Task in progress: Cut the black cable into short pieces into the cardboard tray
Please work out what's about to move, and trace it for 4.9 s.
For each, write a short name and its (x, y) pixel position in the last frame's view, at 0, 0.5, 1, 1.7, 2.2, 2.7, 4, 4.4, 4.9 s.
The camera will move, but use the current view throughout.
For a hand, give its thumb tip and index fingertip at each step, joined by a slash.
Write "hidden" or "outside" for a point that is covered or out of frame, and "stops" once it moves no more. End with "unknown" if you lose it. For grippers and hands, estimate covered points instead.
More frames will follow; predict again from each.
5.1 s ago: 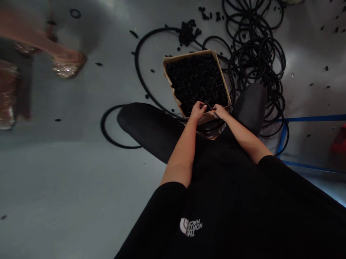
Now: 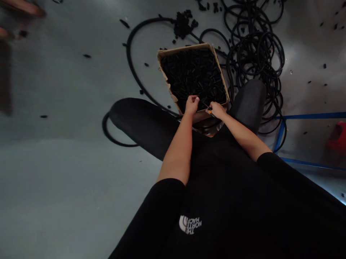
long black cable: (198, 111) (198, 111) (199, 111) (191, 107) (191, 107) (198, 111) (193, 114) (195, 106) (204, 117)

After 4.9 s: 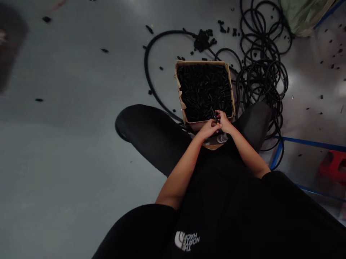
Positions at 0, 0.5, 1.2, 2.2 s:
scissors: (216, 117) (142, 117) (130, 111) (137, 108)
long black cable: (210, 131) (140, 125) (133, 120) (139, 120)
left hand: (221, 125)/(219, 124) (141, 116)/(148, 116) (129, 116)/(136, 111) (133, 109)/(141, 110)
right hand: (212, 126)/(214, 113) (223, 113)/(223, 114) unknown

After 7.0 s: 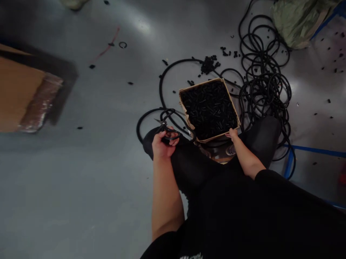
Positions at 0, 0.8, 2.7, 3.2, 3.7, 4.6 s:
scissors: (165, 129) (174, 135) (219, 137) (226, 130) (223, 132) (222, 133)
long black cable: (165, 139) (172, 139) hidden (208, 125) (211, 133) (211, 135)
cardboard tray of black pieces: (209, 110) (212, 115) (216, 119) stops
left hand: (167, 131)/(170, 131) (174, 129)/(176, 129) unknown
right hand: (228, 127)/(228, 128) (219, 138)/(220, 137) (218, 144)/(218, 135) (222, 135)/(225, 129) (219, 137)/(222, 133) (217, 138)/(222, 135)

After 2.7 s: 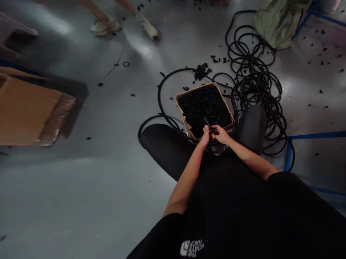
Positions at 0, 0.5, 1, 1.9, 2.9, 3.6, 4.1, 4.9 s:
scissors: (211, 129) (216, 121) (215, 125) (214, 126) (214, 127) (214, 129) (215, 127) (215, 126)
long black cable: hidden (198, 117) (204, 127) (205, 130) (201, 136) (201, 130) (204, 130) (202, 135)
right hand: (210, 136)/(211, 128) (212, 125)/(216, 121) (211, 129)/(215, 126) (209, 130)/(215, 129) (211, 131)/(216, 128) (214, 134)/(213, 129) (211, 131)/(217, 129) (210, 131)/(216, 128)

